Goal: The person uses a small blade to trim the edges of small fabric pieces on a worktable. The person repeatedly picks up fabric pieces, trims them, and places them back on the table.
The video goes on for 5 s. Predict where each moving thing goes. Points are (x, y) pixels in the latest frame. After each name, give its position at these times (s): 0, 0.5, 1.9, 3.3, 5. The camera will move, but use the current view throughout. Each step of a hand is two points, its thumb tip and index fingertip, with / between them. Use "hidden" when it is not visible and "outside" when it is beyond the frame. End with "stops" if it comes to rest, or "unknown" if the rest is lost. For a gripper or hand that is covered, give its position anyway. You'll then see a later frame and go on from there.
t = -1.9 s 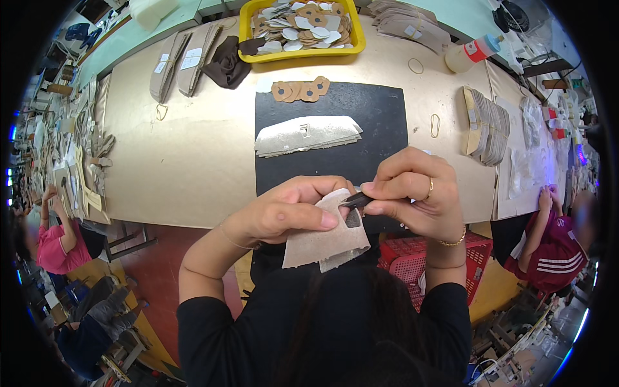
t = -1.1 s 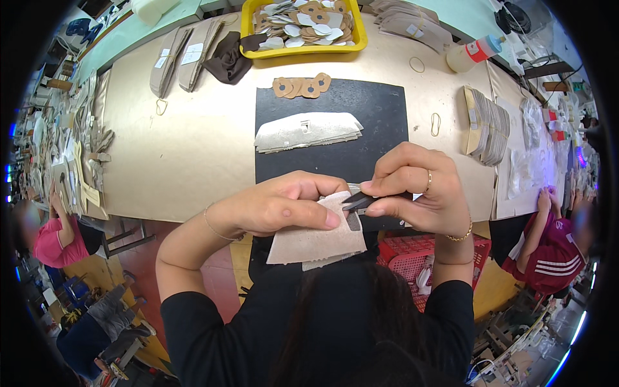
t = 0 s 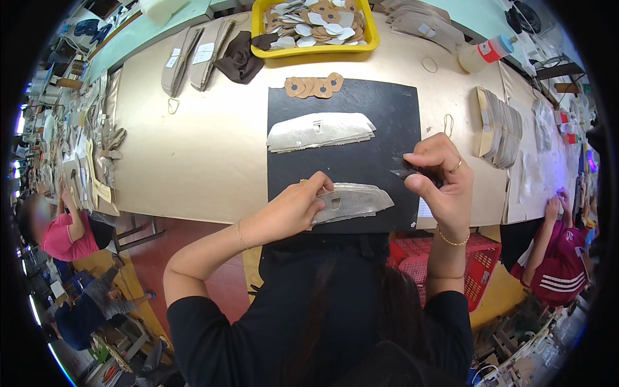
small dark thread snips: (416, 172) (421, 172) (424, 159) (376, 174) (382, 172)
beige fabric piece with cutout: (320, 130) (320, 130) (353, 143) (345, 168) (352, 171)
left hand: (325, 206)/(325, 190) (309, 139)/(299, 123) (317, 158)/(336, 148) (347, 171)/(356, 170) (347, 183)/(352, 178)
right hand: (400, 181)/(407, 161) (400, 180)/(407, 162) (449, 136)/(432, 137) (370, 182)/(373, 153) (369, 183)/(383, 160)

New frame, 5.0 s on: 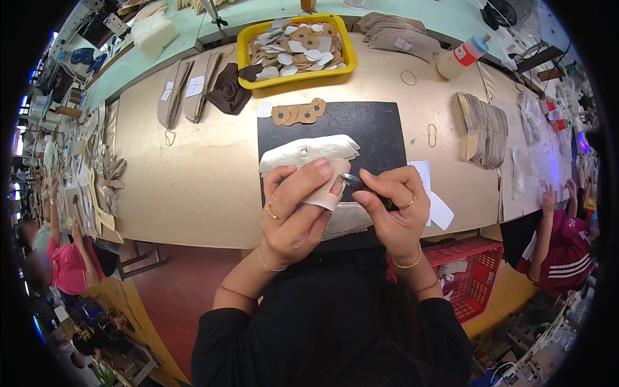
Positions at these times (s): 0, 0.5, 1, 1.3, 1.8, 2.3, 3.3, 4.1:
small dark thread snips: (362, 184) (362, 182) (363, 181) (362, 179) (363, 178) (361, 193) (359, 196) (357, 201)
beige fabric piece with cutout: (331, 186) (332, 184) (333, 184) (333, 184) (335, 185) (327, 195) (331, 198) (342, 222)
left hand: (331, 198)/(334, 192) (327, 196)/(333, 190) (328, 196)/(335, 188) (327, 195)/(334, 188) (326, 197)/(332, 193) (329, 203)/(335, 199) (331, 209)/(336, 204) (332, 227)/(338, 207)
right hand: (352, 195)/(361, 173) (356, 191)/(363, 170) (356, 190)/(364, 169) (358, 188)/(363, 168) (359, 188)/(366, 168) (359, 202)/(359, 175) (361, 204)/(357, 182) (361, 210)/(355, 184)

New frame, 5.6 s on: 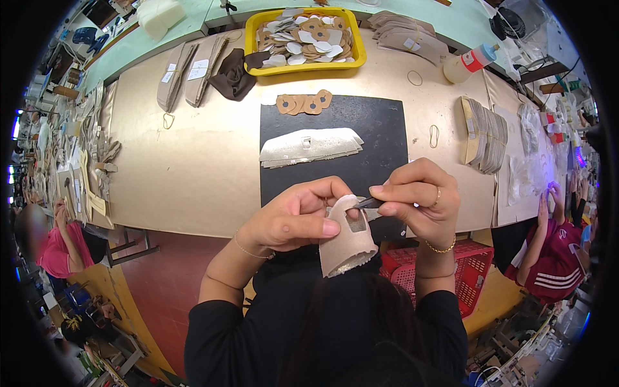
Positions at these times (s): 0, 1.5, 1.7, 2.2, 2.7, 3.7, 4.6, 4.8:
small dark thread snips: (371, 203) (369, 208) (370, 207) (368, 204) (378, 197) (386, 197) (387, 195) (389, 204)
beige fabric piece with cutout: (346, 237) (335, 242) (335, 242) (338, 238) (368, 208) (370, 207) (363, 194) (357, 200)
left hand: (333, 227)/(353, 207) (343, 206)/(340, 221) (343, 204)/(339, 220) (339, 205)/(345, 217) (333, 211)/(353, 205) (333, 211)/(353, 206) (335, 202)/(348, 194) (331, 198)/(341, 189)
right hand: (372, 214)/(373, 189) (375, 218)/(372, 196) (376, 218)/(373, 196) (375, 210)/(374, 190) (376, 206)/(378, 183) (384, 210)/(385, 186) (385, 205)/(390, 183) (382, 216)/(390, 187)

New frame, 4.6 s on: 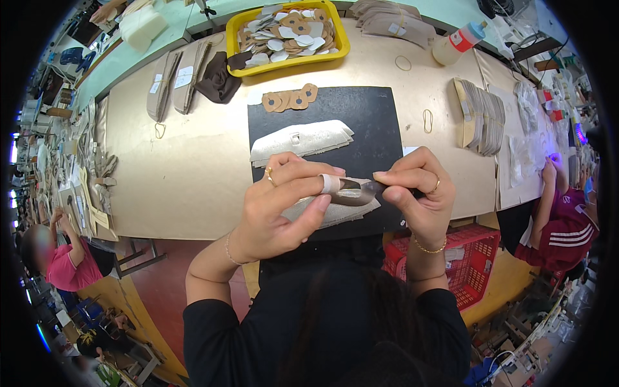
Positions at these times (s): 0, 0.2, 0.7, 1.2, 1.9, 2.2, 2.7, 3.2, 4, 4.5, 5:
small dark thread snips: (375, 187) (378, 196) (364, 193) (401, 177) (406, 177) (407, 178) (406, 175) (412, 148) (387, 181) (371, 187) (369, 186)
beige fabric piece with cutout: (342, 189) (333, 195) (332, 194) (320, 222) (325, 206) (339, 210) stops
beige fabric piece with cutout: (300, 139) (300, 139) (300, 139) (300, 139) (300, 139) (300, 139) (314, 156) (350, 169) (325, 177) (323, 182) (324, 183)
left hand: (322, 198)/(334, 189) (318, 194)/(327, 184) (316, 186)/(324, 183) (322, 193)/(323, 205) (313, 211)/(304, 201) (288, 151)/(278, 137) (303, 168)/(300, 164) (327, 190)/(330, 187) (329, 181)/(335, 169) (329, 193)/(338, 184) (334, 196)/(341, 186)
right hand: (375, 197)/(377, 173) (372, 209)/(378, 178) (365, 204)/(369, 181) (389, 186)/(400, 166) (391, 186)/(402, 162) (392, 186)/(402, 163) (388, 182)/(401, 156) (395, 151)/(382, 123) (364, 214)/(370, 167) (355, 197)/(370, 175) (358, 195)/(371, 178)

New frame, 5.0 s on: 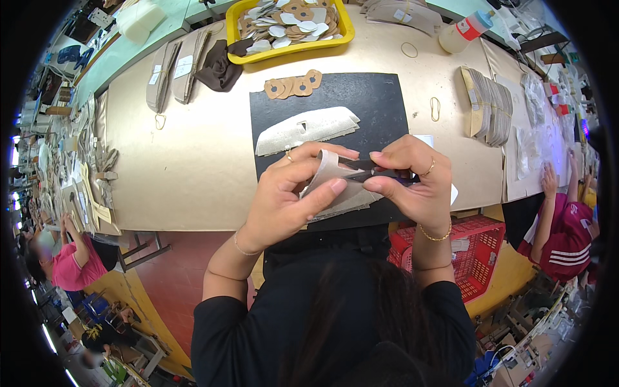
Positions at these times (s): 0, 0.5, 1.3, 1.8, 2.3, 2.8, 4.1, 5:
small dark thread snips: (377, 174) (388, 159) (380, 165) (380, 165) (380, 167) (387, 178) (377, 185) (371, 188)
beige fabric piece with cutout: (330, 171) (339, 166) (343, 167) (343, 167) (340, 169) (338, 181) (332, 190) (349, 207)
left hand: (340, 185)/(348, 175) (339, 182)/(346, 168) (337, 171)/(343, 160) (328, 179)/(339, 171) (325, 179)/(337, 173) (335, 191)/(345, 184) (335, 200)/(347, 198) (337, 217)/(348, 207)
right hand: (365, 184)/(379, 166) (373, 169)/(389, 157) (367, 172)/(387, 162) (370, 176)/(389, 163) (369, 179)/(388, 166) (374, 190)/(390, 168) (369, 198)/(386, 178) (368, 204)/(383, 182)

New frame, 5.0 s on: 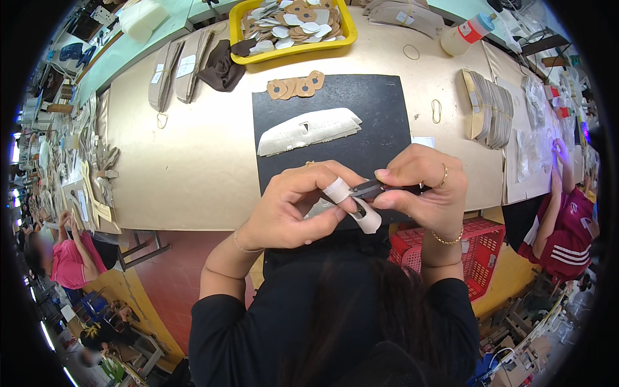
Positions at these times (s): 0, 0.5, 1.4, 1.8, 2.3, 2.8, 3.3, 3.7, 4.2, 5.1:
small dark thread snips: (373, 189) (376, 191) (373, 196) (373, 198) (412, 179) (410, 177) (409, 175) (423, 169) (421, 148) (391, 140)
beige fabric piece with cutout: (354, 205) (356, 213) (349, 230) (348, 233) (336, 197) (331, 200) stops
beige fabric piece with cutout: (309, 129) (309, 129) (309, 129) (309, 129) (309, 129) (309, 129) (313, 125) (321, 143) (363, 157) (270, 188)
left hand: (339, 217)/(350, 207) (351, 220)/(355, 205) (338, 235)/(355, 216) (338, 231)/(355, 215) (330, 203)/(325, 199) (301, 139)/(291, 118) (301, 138)/(293, 121) (301, 158)/(304, 153) (329, 163)/(326, 153) (325, 140)/(326, 125)
right hand: (370, 204)/(385, 182) (370, 209)/(384, 187) (372, 213)/(392, 191) (372, 210)/(392, 192) (394, 188)/(411, 172) (393, 189)/(409, 167) (386, 187)/(402, 162) (396, 178)/(411, 153) (423, 177)/(392, 125) (374, 142)/(369, 117)

